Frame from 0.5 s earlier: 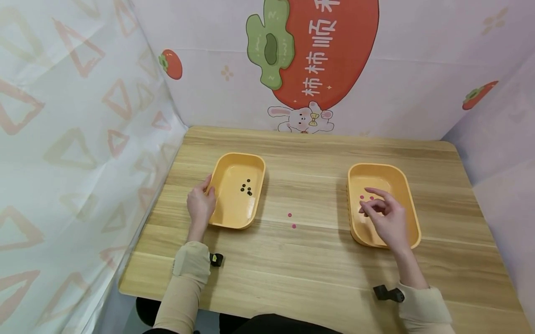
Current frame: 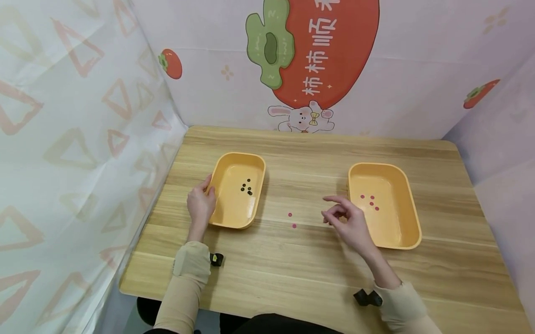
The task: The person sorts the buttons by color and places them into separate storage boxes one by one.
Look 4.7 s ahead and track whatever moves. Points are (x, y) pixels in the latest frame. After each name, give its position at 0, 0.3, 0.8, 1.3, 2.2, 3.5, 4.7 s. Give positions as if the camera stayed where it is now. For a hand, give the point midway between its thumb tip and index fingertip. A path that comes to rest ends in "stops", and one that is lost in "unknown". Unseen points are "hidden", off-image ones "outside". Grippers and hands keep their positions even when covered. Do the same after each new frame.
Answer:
small pink button: (290, 214) (290, 214) (290, 214) (290, 214) hidden hidden (317, 213)
right hand: (324, 207) (309, 212) (297, 212) (291, 215) (293, 215) (292, 219) (316, 212)

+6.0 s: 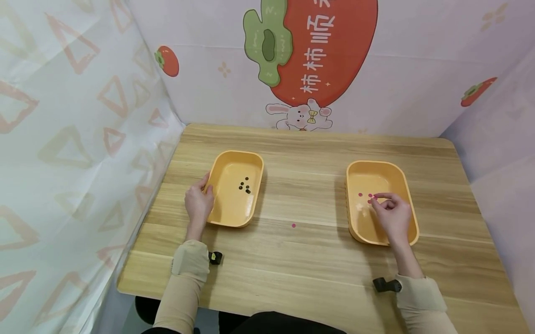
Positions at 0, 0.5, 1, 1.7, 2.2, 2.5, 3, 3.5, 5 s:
small pink button: (374, 198) (359, 207) (359, 207) (359, 207) (359, 207) (359, 207) (359, 207) (359, 207) hidden
small pink button: (293, 225) (293, 225) (293, 225) (293, 225) (292, 228) (293, 228) (295, 228) (301, 225) (350, 202)
right hand: (376, 198) (367, 196) (334, 203) (300, 225) (292, 231) (289, 234) (293, 230) (299, 230) (351, 207)

